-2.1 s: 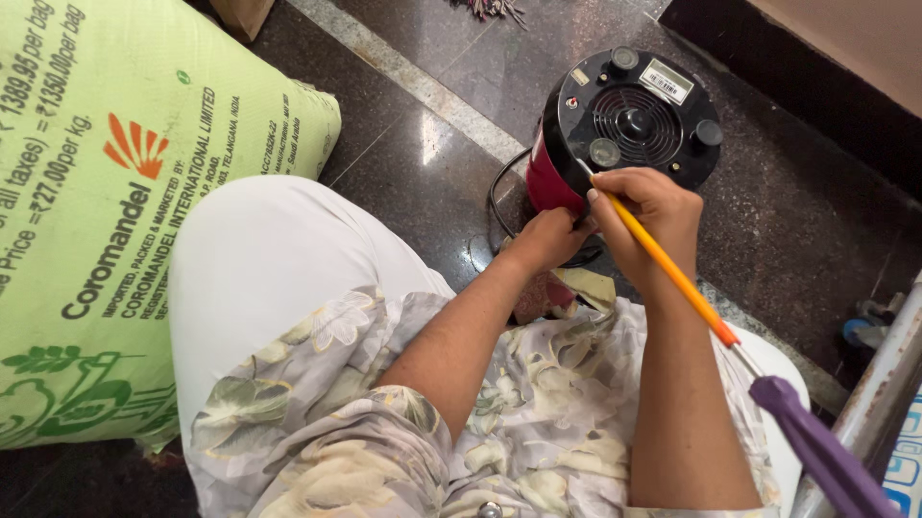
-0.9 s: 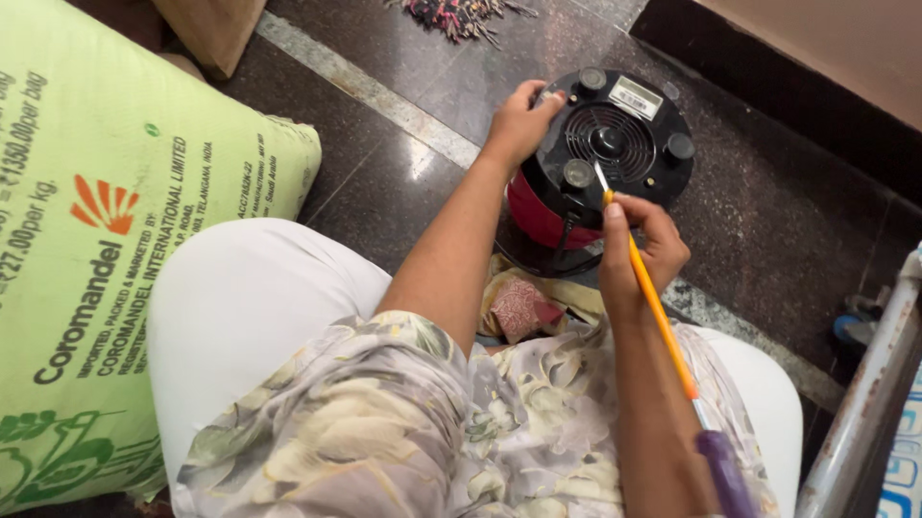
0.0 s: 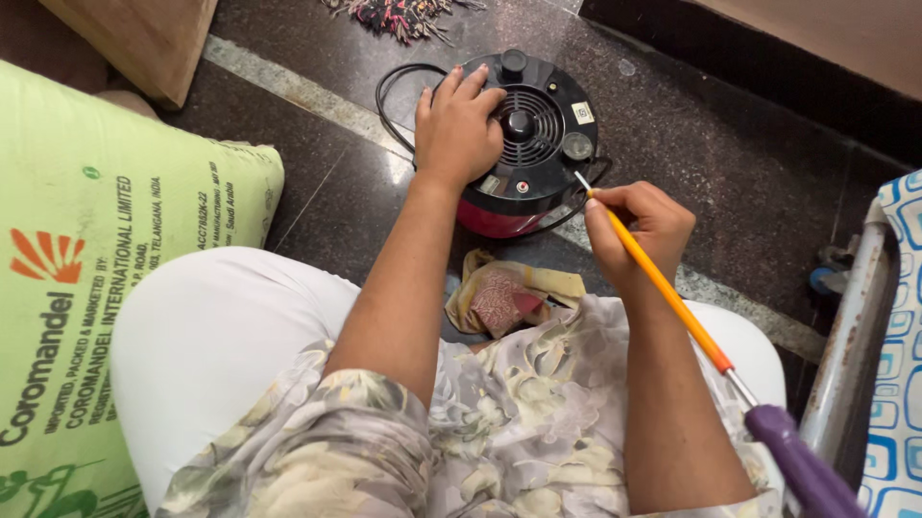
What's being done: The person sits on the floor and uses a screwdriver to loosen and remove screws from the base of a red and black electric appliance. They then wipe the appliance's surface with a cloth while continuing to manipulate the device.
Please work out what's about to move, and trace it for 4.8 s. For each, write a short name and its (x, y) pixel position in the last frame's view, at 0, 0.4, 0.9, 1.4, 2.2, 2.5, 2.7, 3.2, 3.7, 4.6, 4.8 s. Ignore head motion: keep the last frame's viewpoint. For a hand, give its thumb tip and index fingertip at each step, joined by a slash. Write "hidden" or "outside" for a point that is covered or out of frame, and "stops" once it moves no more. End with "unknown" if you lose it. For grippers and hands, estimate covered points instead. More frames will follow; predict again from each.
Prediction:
red and black mixer base: (513, 141) (508, 146) (495, 145) (494, 142) (493, 144) (493, 142) (494, 145) (501, 150) (496, 156) (498, 164) (500, 164)
yellow screwdriver with purple handle: (703, 338) (623, 313) (646, 289) (618, 272) (636, 275) (644, 261) (668, 254) (699, 279) (703, 275) (710, 257) (730, 270)
left hand: (489, 121)/(501, 92) (510, 155)/(478, 117) (539, 145)/(532, 94) (549, 158)/(550, 106) (564, 154)/(545, 104) (565, 152)/(546, 103) (566, 154)/(549, 106) (566, 186)/(563, 126) (578, 176)/(559, 133) (580, 195)/(564, 129) (580, 193)/(565, 128)
right hand: (595, 202)/(595, 196) (580, 190)/(586, 180) (569, 170)/(574, 157) (568, 152)/(573, 144) (577, 153)/(578, 147) (579, 142)/(581, 137) (581, 142)/(585, 135) (593, 170)/(596, 163) (585, 167)/(586, 158) (602, 186)/(605, 179) (611, 170)/(613, 158)

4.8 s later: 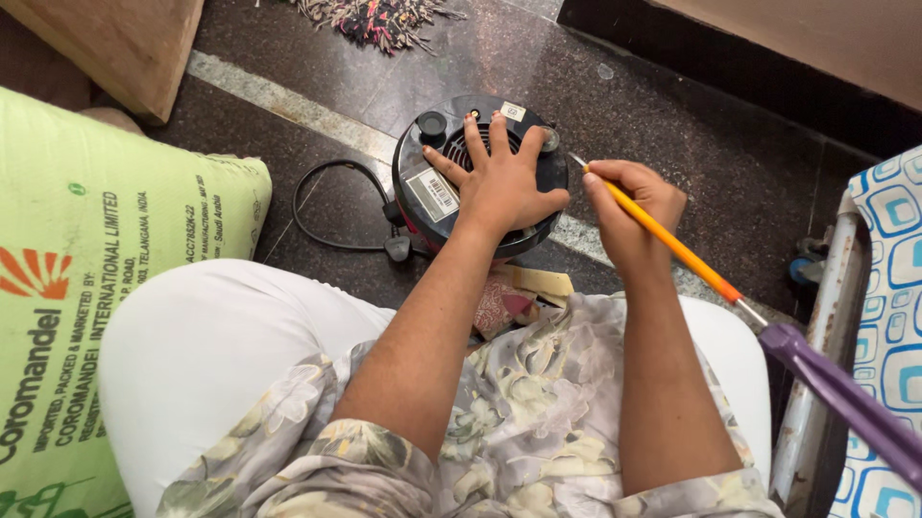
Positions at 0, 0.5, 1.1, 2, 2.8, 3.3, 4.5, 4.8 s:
yellow screwdriver with purple handle: (712, 276) (698, 281) (714, 263) (709, 261) (717, 255) (733, 255) (708, 274) (713, 272)
right hand: (592, 178)/(594, 166) (584, 179)/(586, 168) (585, 171)/(585, 162) (578, 173)/(577, 165) (586, 167)/(585, 158) (589, 171)/(587, 165) (580, 184)/(579, 175) (575, 188)/(575, 179)

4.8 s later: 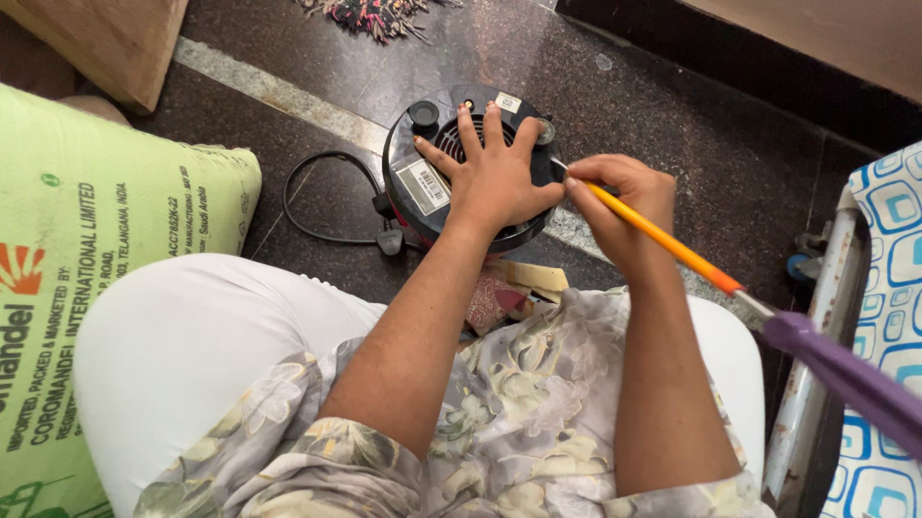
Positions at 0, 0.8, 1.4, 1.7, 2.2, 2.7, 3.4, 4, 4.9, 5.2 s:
yellow screwdriver with purple handle: (709, 270) (690, 276) (655, 294) (661, 283) (710, 280) (728, 271) (708, 275) (711, 287) (702, 276) (697, 274)
right hand: (571, 182)/(571, 173) (570, 177)/(569, 167) (556, 186)/(556, 174) (552, 177)/(554, 165) (582, 180)/(584, 168) (584, 180)/(584, 169) (583, 176)/(584, 166) (586, 181)/(588, 173) (585, 179)/(584, 170) (580, 173)/(581, 163)

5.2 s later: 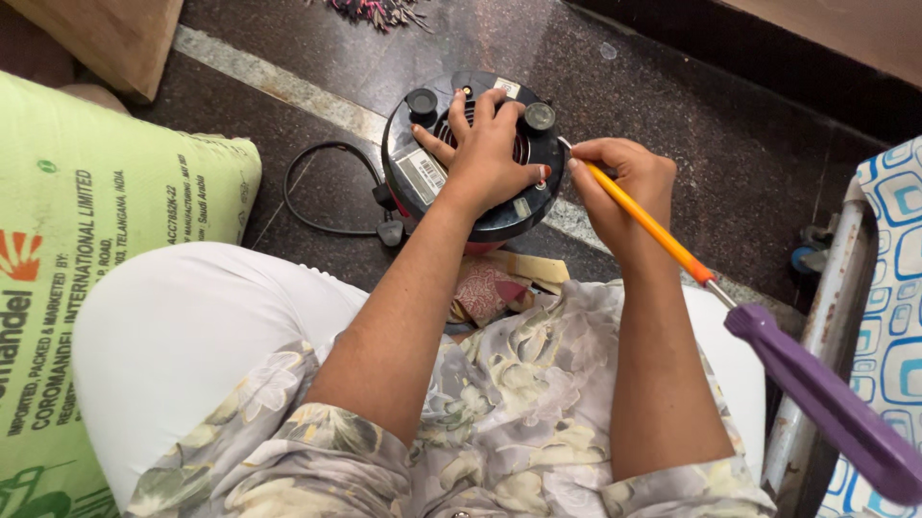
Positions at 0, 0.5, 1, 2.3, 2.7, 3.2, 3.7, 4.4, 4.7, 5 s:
red and black mixer base: (473, 160) (473, 160) (472, 159) (458, 163) (454, 167) (453, 167) (456, 164) (457, 164) (456, 169) (455, 172)
yellow screwdriver with purple handle: (687, 260) (700, 256) (695, 253) (550, 284) (529, 302) stops
yellowish and pink cloth: (500, 283) (500, 283) (500, 283) (475, 279) (537, 240) (528, 213) (537, 208) (529, 246) (526, 251) (564, 209)
left hand: (546, 183)/(523, 114) (544, 184)/(523, 114) (543, 184)/(523, 114) (518, 187)/(504, 115) (505, 174)/(499, 120) (492, 159)/(514, 139) (491, 159)/(515, 139) (497, 164)/(516, 142) (504, 164)/(516, 144) (518, 164)/(516, 143)
right hand: (574, 161)/(575, 151) (578, 171)/(577, 161) (567, 162)/(568, 152) (497, 272)/(505, 257) (588, 216)/(581, 209) (524, 213)/(516, 197) (545, 200)/(533, 178) (569, 176)/(558, 159) (564, 186)/(557, 170) (618, 185)/(622, 166)

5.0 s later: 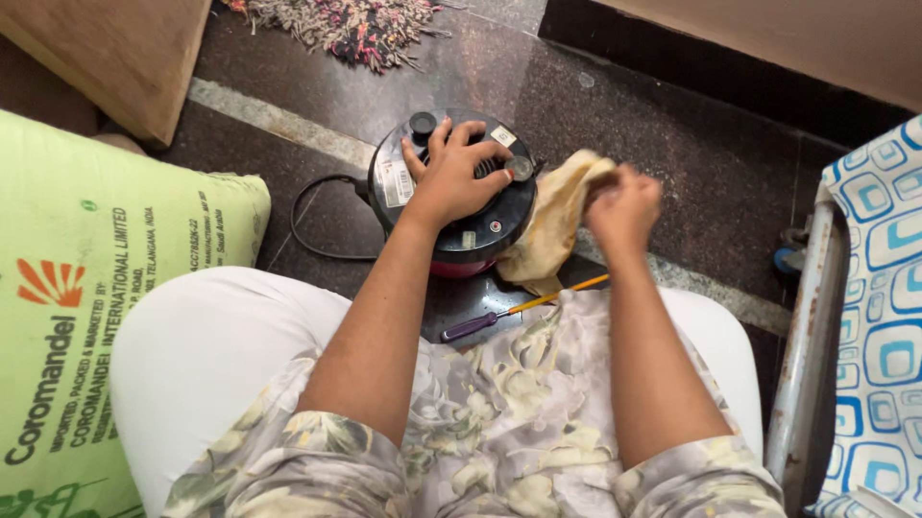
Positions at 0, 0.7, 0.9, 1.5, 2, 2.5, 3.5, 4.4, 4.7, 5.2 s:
yellowish and pink cloth: (555, 219) (562, 211) (576, 205) (572, 217) stops
left hand: (509, 180)/(506, 162) (512, 179)/(503, 153) (511, 178)/(504, 154) (510, 177)/(503, 154) (511, 177)/(504, 153) (512, 177)/(505, 153) (517, 176)/(510, 152) (511, 166)/(506, 143) (516, 181)/(510, 158) unknown
right hand: (604, 194)/(606, 177) (569, 213)/(582, 195) (548, 232)/(552, 221) (524, 280)/(519, 282) (523, 282)/(519, 284) (523, 281)/(518, 282) outside outside outside (890, 373)/(826, 269)

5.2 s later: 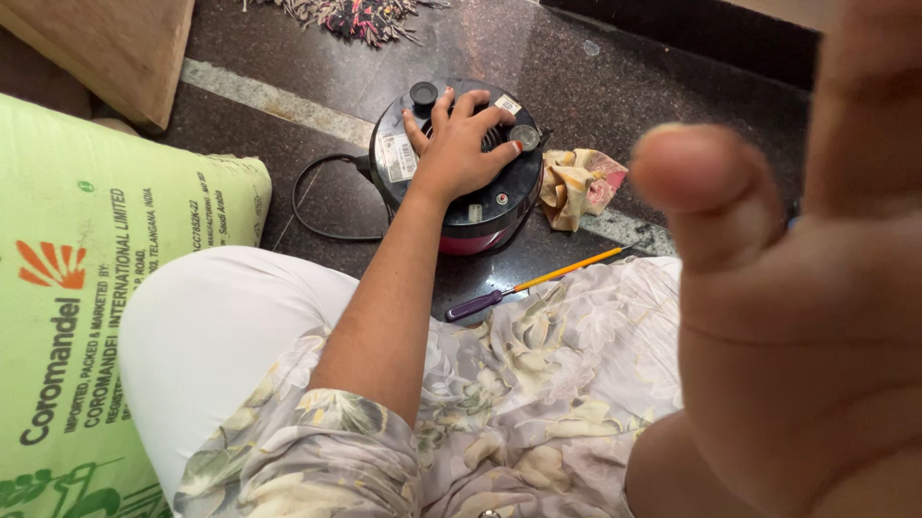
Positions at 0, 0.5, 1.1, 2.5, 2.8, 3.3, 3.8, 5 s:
yellow screwdriver with purple handle: (537, 281) (537, 281) (537, 281) (537, 281) (537, 281) (530, 246) (605, 185) (649, 150)
right hand: outside/(859, 179) (552, 257)/(542, 249) (543, 289)/(529, 271) (529, 272)/(526, 265) (533, 263)/(527, 259) (516, 277)/(513, 256) (556, 167)/(580, 186) (636, 126)/(632, 106)

